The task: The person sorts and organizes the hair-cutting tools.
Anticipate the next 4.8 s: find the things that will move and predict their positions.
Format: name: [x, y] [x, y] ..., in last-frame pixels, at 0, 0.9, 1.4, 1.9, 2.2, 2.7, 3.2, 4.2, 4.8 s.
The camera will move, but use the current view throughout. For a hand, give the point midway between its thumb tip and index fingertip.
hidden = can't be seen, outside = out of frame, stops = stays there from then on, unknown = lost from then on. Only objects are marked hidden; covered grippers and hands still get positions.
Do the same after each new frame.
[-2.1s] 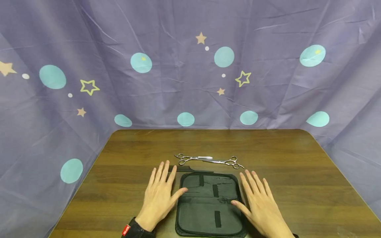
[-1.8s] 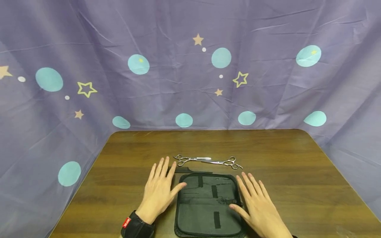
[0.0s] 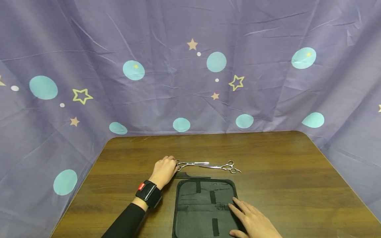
silver thinning shears: [191, 164] [187, 162] [179, 165] [174, 177] [175, 183] [178, 185] [186, 185] [197, 185] [204, 186]
left hand: [173, 167] [169, 167] [159, 170] [151, 180] [152, 185] [156, 187] [162, 187] [174, 187] [184, 188]

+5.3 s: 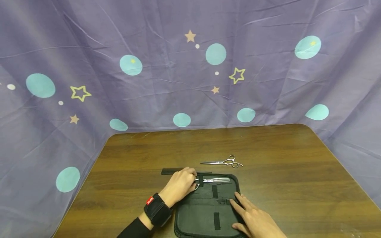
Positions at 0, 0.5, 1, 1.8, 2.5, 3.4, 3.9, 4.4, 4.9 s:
left hand: [189, 182] [190, 183] [188, 177] [180, 178] [187, 193] [185, 201] stops
right hand: [226, 212] [227, 212] [227, 212] [227, 211] [226, 211] [227, 176] [226, 163] [228, 163] [231, 163]

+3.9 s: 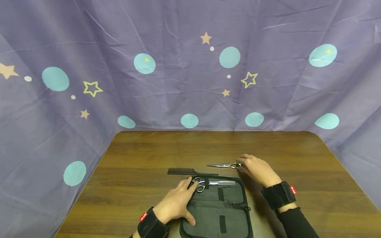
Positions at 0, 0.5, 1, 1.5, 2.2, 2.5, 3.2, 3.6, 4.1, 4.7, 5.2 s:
silver pointed hair scissors: [229, 166] [229, 166] [230, 165] [237, 165] [246, 186] [249, 194] [240, 196] [233, 195] [227, 194] [220, 194] [220, 194]
right hand: [234, 166] [236, 167] [239, 167] [246, 170] [256, 189] [260, 196] [249, 197] [244, 195] [236, 194] [227, 194] [227, 195]

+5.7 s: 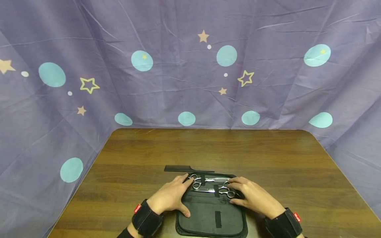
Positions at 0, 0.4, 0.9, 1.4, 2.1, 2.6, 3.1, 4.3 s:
black tail comb: [188, 169] [188, 169] [187, 169] [187, 170] [185, 171] [182, 174] [180, 193] [186, 211]
left hand: [188, 195] [181, 173] [175, 170] [174, 171] [172, 172] [169, 176] [166, 193] [172, 212]

